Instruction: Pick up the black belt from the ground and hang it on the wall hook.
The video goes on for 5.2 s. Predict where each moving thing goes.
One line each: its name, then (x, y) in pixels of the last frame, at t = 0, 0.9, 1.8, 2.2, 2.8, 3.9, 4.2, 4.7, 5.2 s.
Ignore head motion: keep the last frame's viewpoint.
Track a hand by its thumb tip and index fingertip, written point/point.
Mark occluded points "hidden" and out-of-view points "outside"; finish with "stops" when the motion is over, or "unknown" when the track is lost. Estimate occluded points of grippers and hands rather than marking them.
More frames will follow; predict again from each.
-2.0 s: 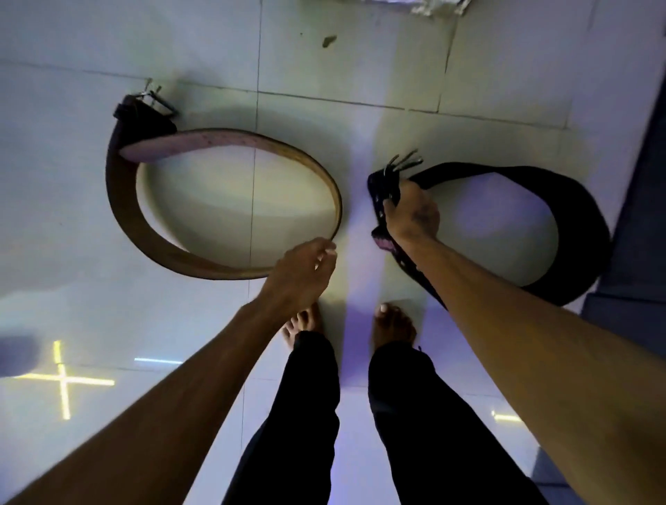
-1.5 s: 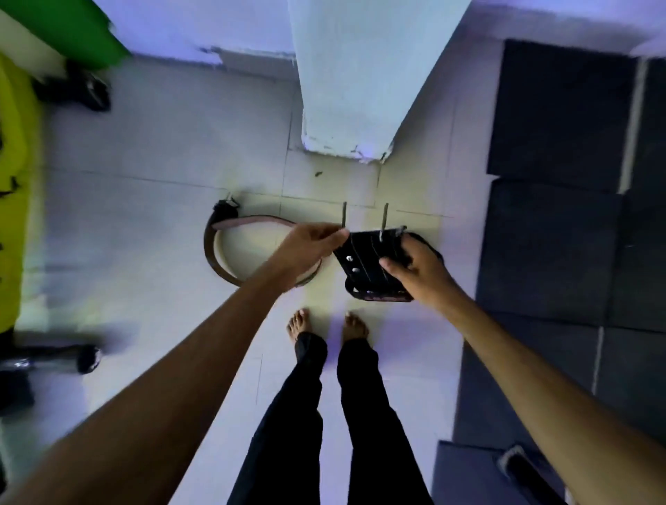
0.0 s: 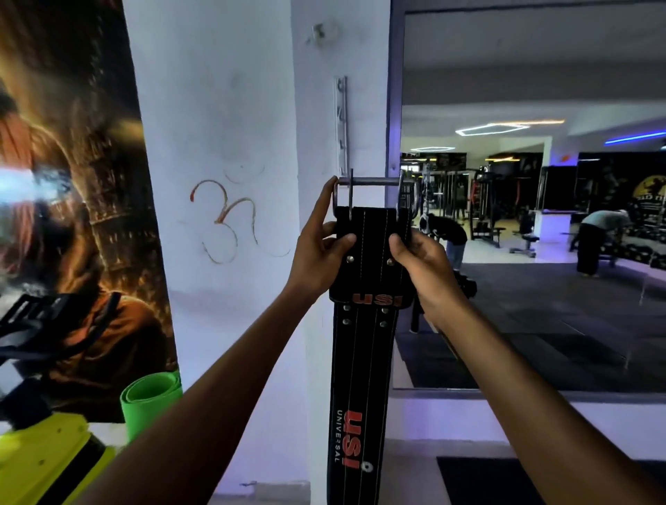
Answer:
black USI weightlifting belt: (358, 411) (343, 378) (358, 355) (357, 353) (365, 370) (368, 385) (381, 387) (411, 366) (359, 299)
left hand: (347, 236)/(328, 179) (316, 189)/(296, 142) (323, 181)/(300, 136) (334, 184)/(319, 154) (351, 398)/(356, 396) (340, 215)/(333, 200) (350, 214)/(348, 193) (379, 215)/(379, 204) (337, 197)/(333, 183)
right hand: (388, 234)/(383, 229) (349, 379)/(356, 376) (381, 185)/(386, 178) (364, 156)/(371, 153) (378, 167)/(386, 165) (375, 199)/(400, 185) (385, 200)/(390, 186) (410, 200)/(409, 198) (361, 187)/(361, 186)

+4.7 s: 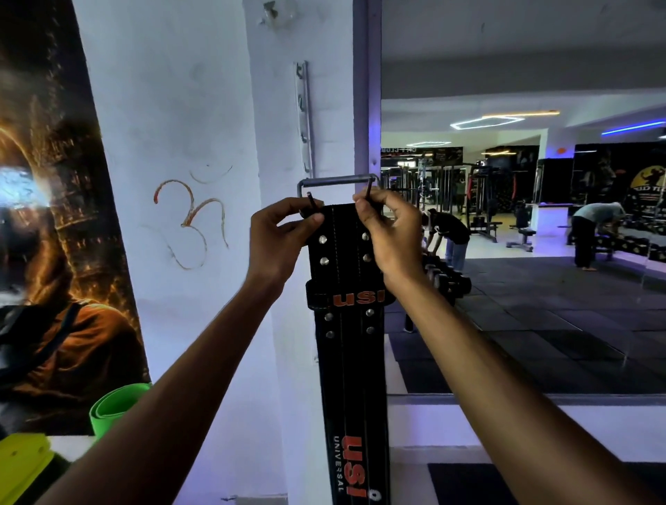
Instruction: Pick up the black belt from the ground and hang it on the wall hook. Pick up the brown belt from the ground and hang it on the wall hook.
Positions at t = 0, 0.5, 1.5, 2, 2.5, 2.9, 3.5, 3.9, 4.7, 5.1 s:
black USI weightlifting belt: (355, 406) (282, 247) (294, 224) (279, 226) (267, 339) stops
left hand: (318, 220)/(317, 206) (291, 197)/(285, 182) (297, 182)/(286, 180) (291, 200)/(286, 201) (280, 313)/(284, 311) outside/(226, 499) outside outside outside/(188, 499) (244, 418)/(238, 380)
right hand: (357, 201)/(356, 199) (317, 185)/(318, 185) (318, 176)/(329, 175) (323, 194)/(328, 191) (323, 313)/(321, 310) (288, 490)/(286, 483) outside outside outside (260, 462)/(260, 456)

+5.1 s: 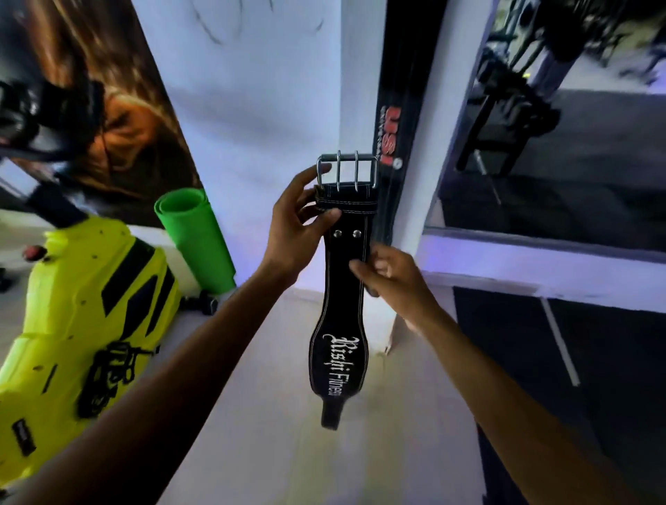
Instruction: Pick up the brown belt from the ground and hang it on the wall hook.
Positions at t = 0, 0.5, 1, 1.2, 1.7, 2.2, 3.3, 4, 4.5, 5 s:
brown and black Rishi Fitness belt: (341, 323) (434, 230) (464, 153) (452, 146) (425, 174) (428, 146) (421, 197) (486, 184) (442, 81) outside
left hand: (334, 218)/(327, 171) outside unknown
right hand: (352, 265)/(351, 260) (444, 190)/(474, 220) outside (456, 156)/(484, 194) unknown

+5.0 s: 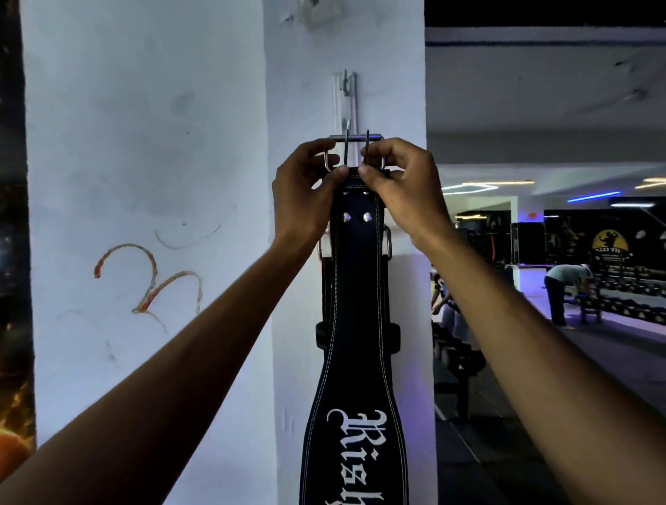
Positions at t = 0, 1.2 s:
brown and black Rishi Fitness belt: (355, 390) (357, 340)
left hand: (341, 174)/(332, 151) (345, 138)/(335, 151)
right hand: (363, 169)/(364, 156) (359, 125)/(381, 121)

